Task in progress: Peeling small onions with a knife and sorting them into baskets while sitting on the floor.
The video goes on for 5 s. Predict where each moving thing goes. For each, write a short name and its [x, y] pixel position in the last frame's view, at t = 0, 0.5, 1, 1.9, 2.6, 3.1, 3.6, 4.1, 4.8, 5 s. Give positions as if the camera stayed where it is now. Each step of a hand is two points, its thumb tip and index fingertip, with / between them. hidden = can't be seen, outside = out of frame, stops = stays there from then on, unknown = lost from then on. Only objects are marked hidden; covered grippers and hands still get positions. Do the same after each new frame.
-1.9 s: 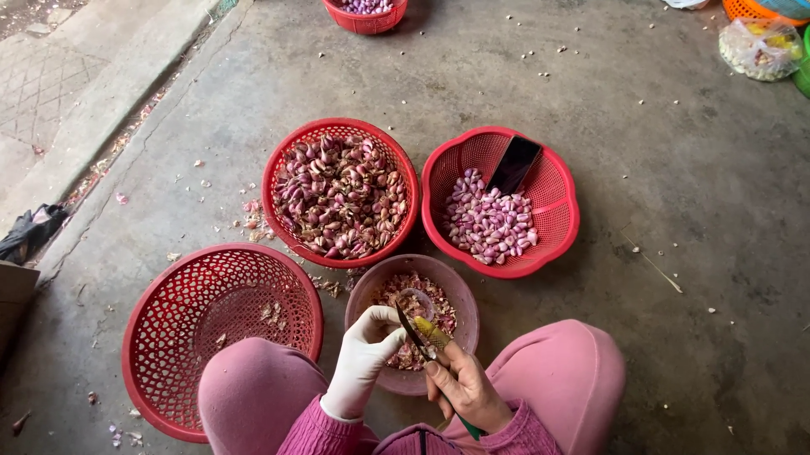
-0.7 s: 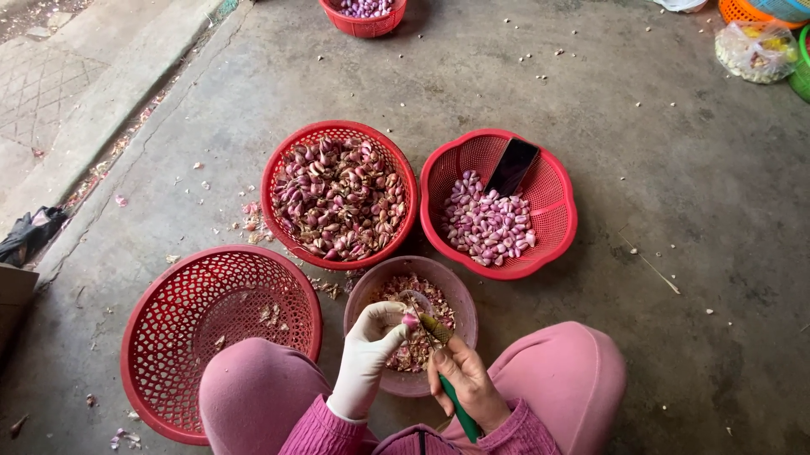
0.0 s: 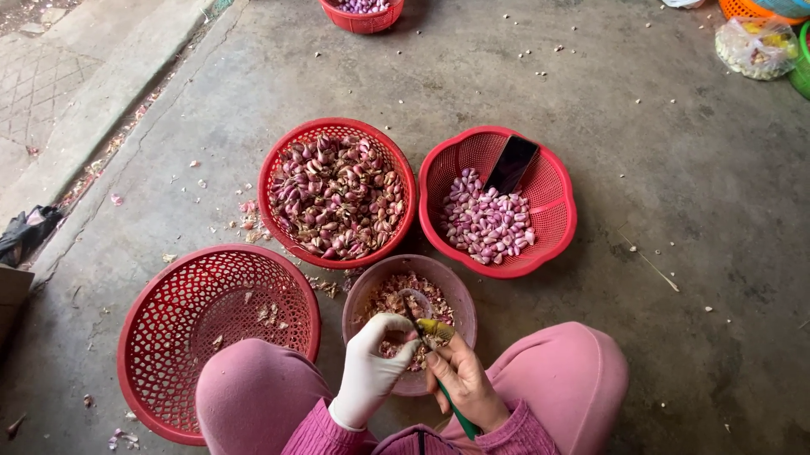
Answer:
left hand: [416, 345]/[413, 329] [405, 330]/[407, 320] [403, 328]/[404, 312] [405, 329]/[404, 317] [411, 337]/[409, 324] stops
right hand: [431, 355]/[424, 324] [436, 357]/[419, 329] [446, 346]/[433, 342] [436, 360]/[418, 325] [440, 360]/[422, 323] [440, 360]/[430, 341] [444, 357]/[428, 342] [434, 355]/[423, 331] [440, 359]/[426, 350] [437, 361]/[421, 335]

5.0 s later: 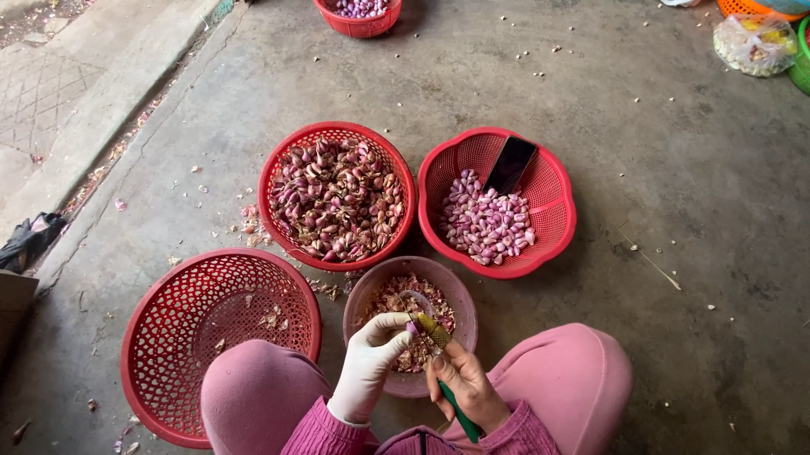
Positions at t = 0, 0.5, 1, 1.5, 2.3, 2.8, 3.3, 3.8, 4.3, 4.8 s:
left hand: [410, 336]/[412, 322] [410, 339]/[407, 324] [407, 334]/[408, 318] [409, 337]/[405, 321] [406, 334]/[405, 319] [404, 333]/[406, 318] [408, 336]/[404, 318] [407, 333]/[403, 305] [400, 330]/[398, 320] [408, 325]/[412, 310]
right hand: [437, 362]/[420, 336] [432, 362]/[419, 346] [435, 365]/[419, 341] [433, 359]/[419, 334] [439, 362]/[430, 358] [436, 359]/[422, 329] [440, 354]/[425, 335] [438, 354]/[427, 333] [445, 344]/[443, 353] [449, 347]/[434, 334]

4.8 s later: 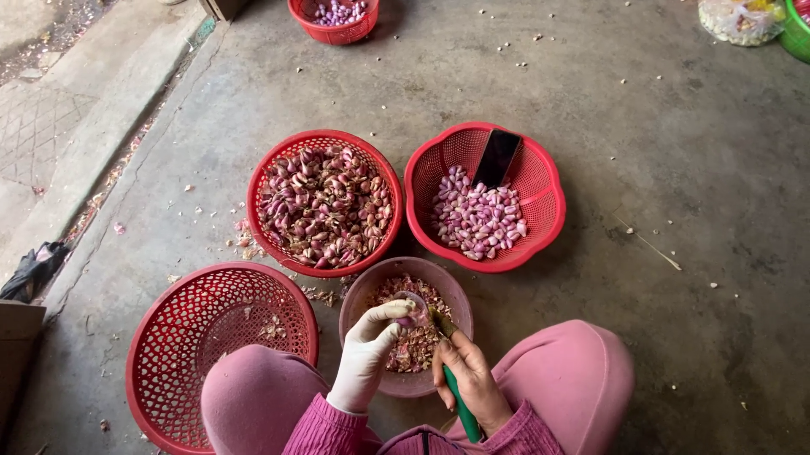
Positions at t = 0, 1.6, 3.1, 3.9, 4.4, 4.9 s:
green-handled knife: [449, 370] outside [410, 358] [413, 354] [415, 348] [416, 360]
left hand: [399, 328]/[403, 313] [526, 194]/[533, 196] [371, 309]/[377, 290] [381, 320]/[382, 311] [390, 328]/[392, 320] [386, 325]/[384, 310]
right hand: [444, 347]/[429, 335] outside/[722, 414] [407, 355]/[407, 351] [407, 352]/[400, 337] [410, 344]/[405, 307] [413, 347]/[397, 314]

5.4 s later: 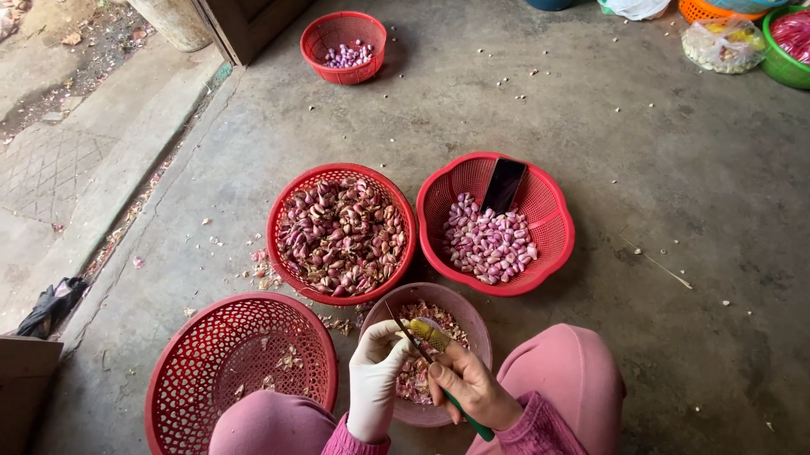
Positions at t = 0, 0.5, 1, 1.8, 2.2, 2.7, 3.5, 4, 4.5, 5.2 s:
right hand: [434, 370]/[420, 342] [436, 371]/[417, 333] [442, 363]/[419, 339] [430, 372]/[424, 360] [441, 365]/[424, 354] [442, 360]/[425, 341] [443, 354]/[428, 346] [433, 356]/[419, 332] [428, 366]/[422, 341] [435, 361]/[416, 332]

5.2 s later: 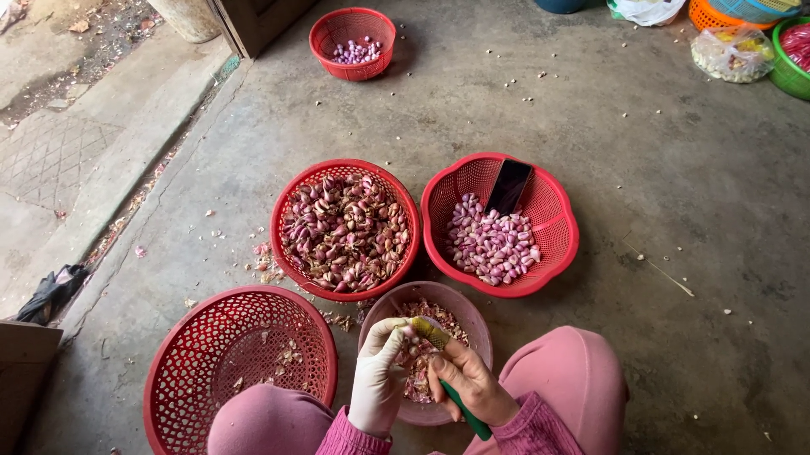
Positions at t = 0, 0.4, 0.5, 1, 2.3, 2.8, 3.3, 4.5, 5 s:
left hand: [398, 334]/[402, 324] [399, 338]/[400, 327] [398, 335]/[400, 327] [404, 345]/[400, 327] [405, 343]/[407, 332] [410, 348]/[409, 335] stops
right hand: [437, 359]/[418, 329] [438, 360]/[418, 332] [442, 353]/[424, 343] [426, 371]/[416, 339] [441, 367]/[418, 348] [439, 369]/[424, 344] [445, 364]/[426, 334] [443, 364]/[421, 337] [442, 365]/[425, 358]

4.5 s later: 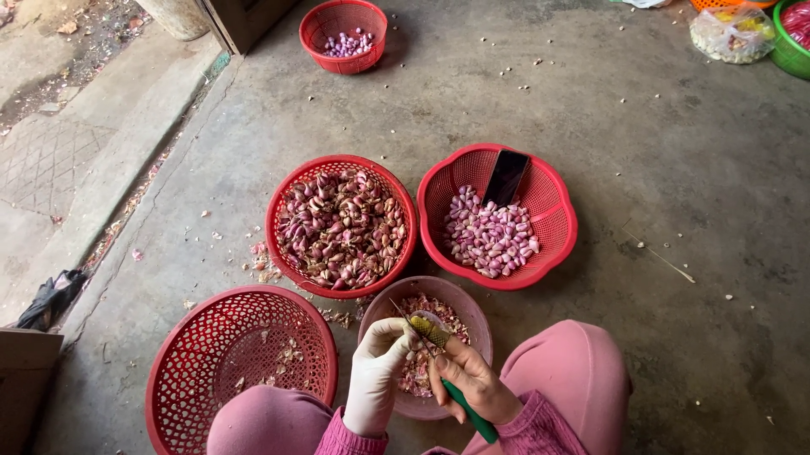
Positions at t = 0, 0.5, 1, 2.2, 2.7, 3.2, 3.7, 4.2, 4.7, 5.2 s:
green-handled knife: [440, 373] [441, 374] [444, 371] [443, 375] [446, 373] [467, 368] [486, 386] [531, 386] [530, 408] [470, 423]
small pale purple onion: [413, 337] [411, 336] [412, 335] [411, 334] [415, 340] [407, 324] [470, 254] [501, 328] hidden hidden
left hand: [409, 340]/[407, 327] [408, 342]/[405, 328] [405, 337]/[402, 327] [409, 342]/[403, 331] [407, 336]/[408, 323] [402, 328]/[401, 315] [469, 259]/[468, 247] [500, 335]/[498, 323] [487, 307]/[481, 268] [428, 388]/[428, 363]
right hand: [440, 361]/[417, 334] [440, 361]/[423, 354] [440, 357]/[432, 357] [441, 362]/[419, 343] [443, 357]/[424, 340] [464, 346]/[453, 345] [485, 372]/[481, 393] [531, 363]/[509, 343] [525, 386]/[504, 345] [464, 409]/[443, 374]

